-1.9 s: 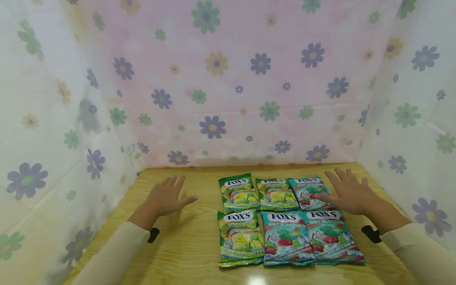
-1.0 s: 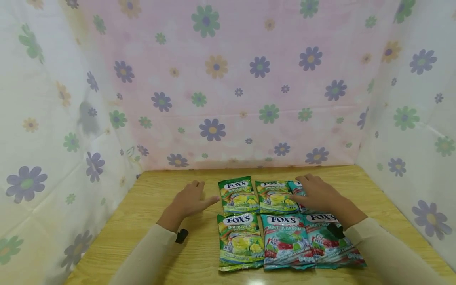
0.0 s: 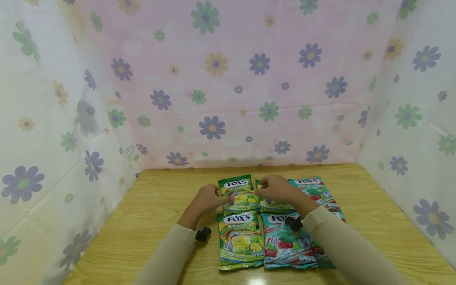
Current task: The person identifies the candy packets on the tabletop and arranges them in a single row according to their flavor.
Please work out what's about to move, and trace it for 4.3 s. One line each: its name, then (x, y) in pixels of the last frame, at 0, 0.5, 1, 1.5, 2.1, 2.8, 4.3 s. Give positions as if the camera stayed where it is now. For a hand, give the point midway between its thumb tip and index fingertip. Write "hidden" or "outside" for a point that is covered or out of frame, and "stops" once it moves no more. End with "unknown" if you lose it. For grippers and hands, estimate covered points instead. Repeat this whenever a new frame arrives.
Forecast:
green Fox's candy packet: (238, 194) (238, 194) (239, 193) (235, 190) (220, 187) (197, 187) (174, 192)
left hand: (221, 200) (221, 200) (221, 198) (219, 187) (205, 183) (180, 182) (154, 191)
right hand: (252, 188) (245, 198) (244, 195) (244, 193) (227, 187) (203, 189) (175, 199)

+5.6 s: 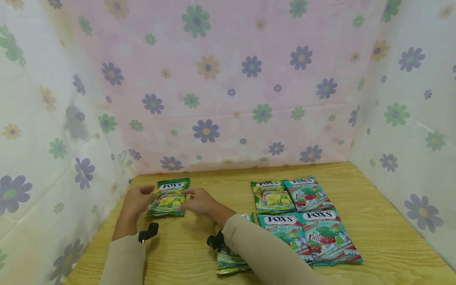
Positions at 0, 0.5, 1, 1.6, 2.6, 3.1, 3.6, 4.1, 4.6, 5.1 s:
left hand: (151, 190) (163, 185) (177, 183) (201, 181) (236, 183) (243, 189) stops
right hand: (174, 200) (191, 191) (204, 181) (230, 175) (269, 183) (273, 188) (271, 188) (271, 188) (270, 186) (269, 183)

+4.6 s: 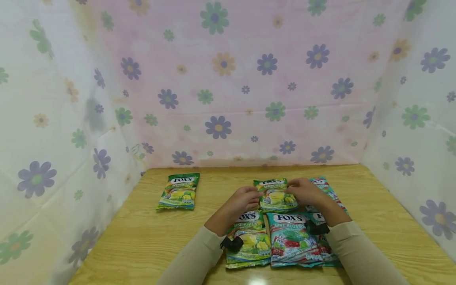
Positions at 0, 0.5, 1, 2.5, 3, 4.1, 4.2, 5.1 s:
green Fox's candy packet: (275, 195) (275, 192) (274, 185) (241, 182) (231, 181) (215, 186) (215, 186) (212, 191)
left hand: (255, 190) (256, 187) (255, 181) (220, 173) (210, 171) (196, 174) (196, 175) (196, 182)
right hand: (280, 185) (280, 181) (278, 176) (245, 175) (234, 175) (219, 181) (218, 182) (215, 186)

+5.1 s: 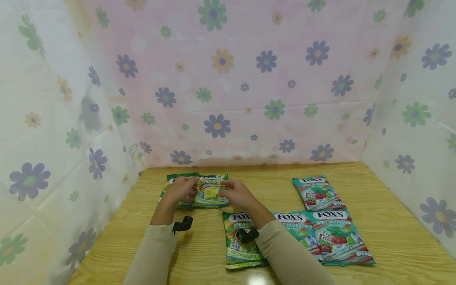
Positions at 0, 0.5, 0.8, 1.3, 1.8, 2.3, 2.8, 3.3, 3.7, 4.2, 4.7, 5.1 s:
left hand: (195, 182) (195, 183) (196, 183) (195, 183) (194, 184) (194, 183) (188, 183) (188, 184) (198, 181) (213, 190) (223, 204) (222, 214)
right hand: (214, 186) (214, 187) (214, 189) (214, 190) (214, 190) (210, 192) (204, 193) (204, 192) (206, 191) (231, 193) (254, 200) (257, 207)

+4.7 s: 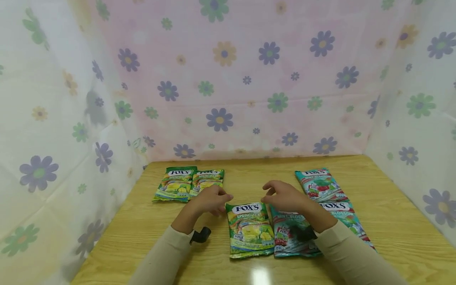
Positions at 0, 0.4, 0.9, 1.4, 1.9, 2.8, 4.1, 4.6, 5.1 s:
green Fox's candy packet: (250, 229) (250, 229) (249, 227) (249, 226) (246, 222) (244, 206) (243, 172) (242, 163) (240, 166)
left hand: (226, 197) (226, 207) (228, 206) (224, 219) (224, 223) (225, 203) (223, 172) (222, 165) (221, 167)
right hand: (257, 194) (260, 200) (256, 205) (259, 211) (256, 207) (256, 193) (256, 163) (253, 160) (251, 165)

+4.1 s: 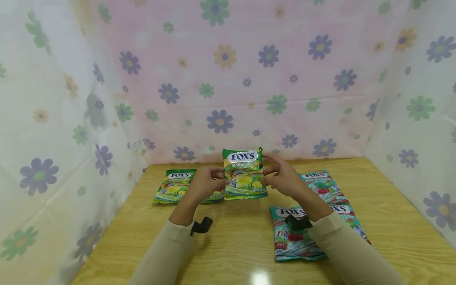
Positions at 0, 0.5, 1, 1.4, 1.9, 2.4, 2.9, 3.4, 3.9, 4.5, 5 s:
green Fox's candy packet: (244, 174) (242, 165) (241, 168) (240, 176) (239, 182) stops
left hand: (223, 175) (222, 167) (221, 169) (221, 176) (221, 181) (221, 182) (221, 183) (221, 183) (221, 184) (230, 183) (242, 187)
right hand: (256, 165) (254, 163) (251, 167) (251, 174) (250, 180) (249, 182) (248, 183) (248, 184) (247, 184) (250, 183) (260, 187)

